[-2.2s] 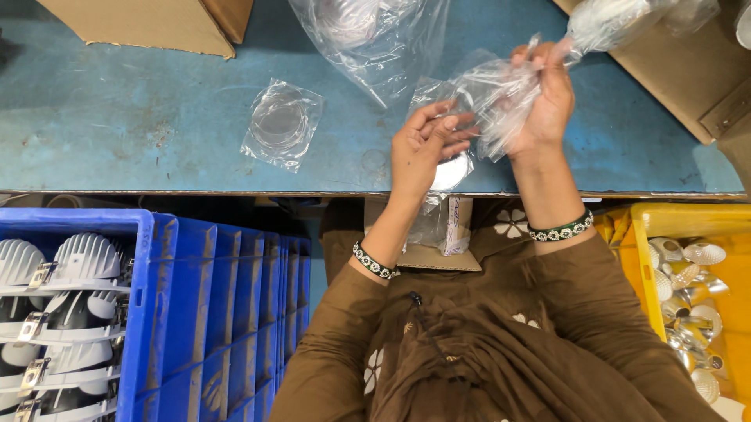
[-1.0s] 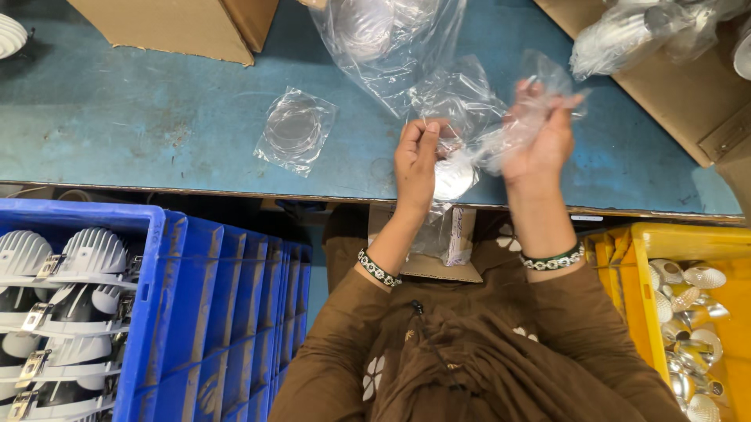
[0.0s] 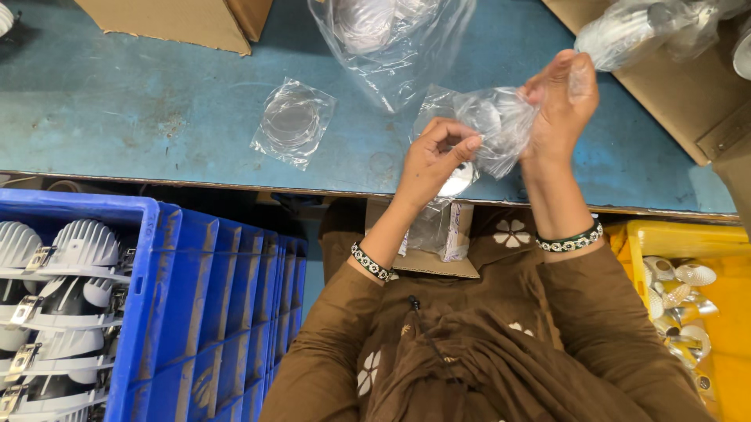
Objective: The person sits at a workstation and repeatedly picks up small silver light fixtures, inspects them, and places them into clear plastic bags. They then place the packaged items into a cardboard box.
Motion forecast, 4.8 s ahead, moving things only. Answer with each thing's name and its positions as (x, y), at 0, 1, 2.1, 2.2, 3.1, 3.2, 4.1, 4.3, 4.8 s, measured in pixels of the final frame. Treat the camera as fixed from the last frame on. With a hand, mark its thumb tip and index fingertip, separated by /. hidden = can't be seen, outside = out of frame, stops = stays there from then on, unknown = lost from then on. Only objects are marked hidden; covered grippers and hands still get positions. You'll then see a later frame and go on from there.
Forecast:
bunch of crumpled clear plastic bags: (519, 123) (536, 146) (504, 161) (486, 168) (486, 189) (483, 189) (479, 198) (487, 204) (517, 160)
clear round lens disc: (475, 123) (272, 104) hidden hidden hidden hidden hidden hidden hidden
clear round lens disc: (453, 176) (453, 176) (453, 176) (453, 176) (428, 164) (432, 156) (417, 177) (364, 176) (265, 120)
small clear plastic bag: (449, 184) (449, 184) (449, 184) (449, 184) (417, 171) (424, 158) (409, 178) (435, 166) hidden
left hand: (473, 143)/(476, 139) (251, 104)/(247, 107) (308, 120)/(302, 95) (360, 153)/(356, 130) (391, 160)/(388, 152) (403, 167)/(391, 166) (405, 183)/(407, 177) (370, 167)/(367, 164) (247, 112)/(243, 113)
right hand: (570, 51)/(552, 80) (588, 92)/(575, 117) (481, 120)/(497, 109) (453, 145)/(470, 126) (466, 136)/(469, 135) (476, 132)/(481, 132) (464, 152)/(477, 153) (487, 145)/(497, 149) (531, 136)/(541, 128)

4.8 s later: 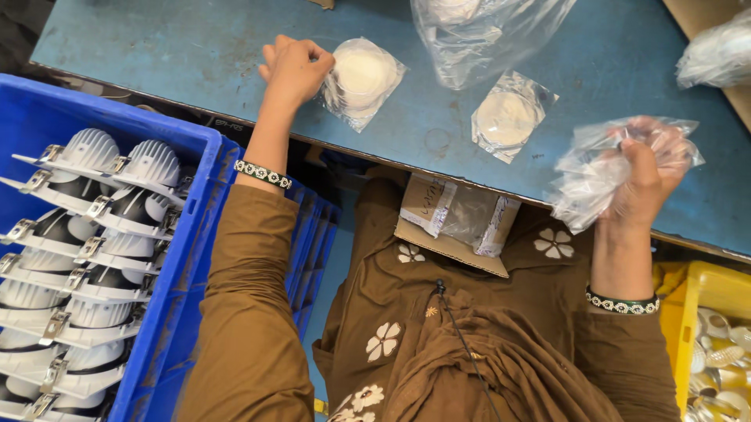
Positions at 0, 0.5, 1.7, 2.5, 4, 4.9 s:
bunch of crumpled clear plastic bags: (604, 170) (610, 179) (596, 189) (606, 213) (595, 190) (513, 245)
clear round lens disc: (507, 117) (507, 117) (561, 140) (541, 177) (364, 63) hidden
small clear plastic bag: (512, 115) (512, 115) (582, 136) (569, 168) hidden hidden
left hand: (330, 61)/(325, 62) (418, 79)/(407, 75) (553, 148)/(543, 137) (520, 162)/(508, 147) (341, 59)/(326, 62) (517, 267)/(534, 244)
right hand: (630, 147)/(645, 140) (634, 152)/(665, 142) (596, 143)/(593, 138) (606, 167)/(599, 159) (625, 162)/(627, 174) (524, 228)/(523, 222)

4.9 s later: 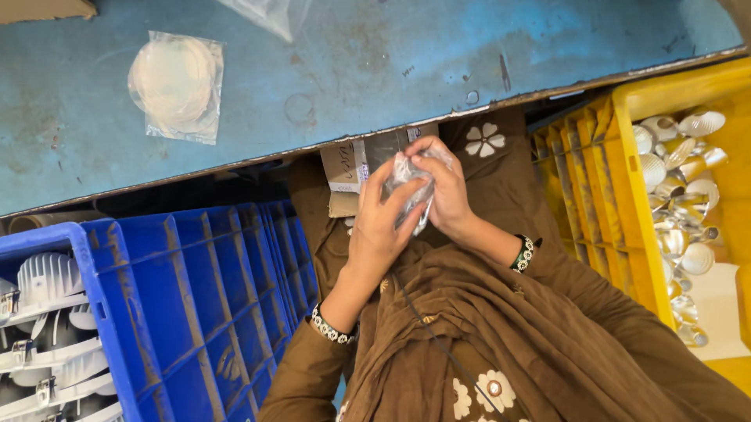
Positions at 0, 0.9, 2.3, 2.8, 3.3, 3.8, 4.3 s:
left hand: (424, 206)/(422, 179) (390, 126)/(376, 122) (383, 201)/(376, 193) (398, 196)/(387, 186) (402, 191)/(391, 180) (396, 191)/(392, 178) (408, 193)/(397, 160)
right hand: (418, 157)/(414, 150) (483, 107)/(491, 86) (521, 91)/(529, 78) (536, 85)/(546, 71) (550, 82)/(563, 67) (556, 75)/(570, 58) (559, 72)/(573, 50)

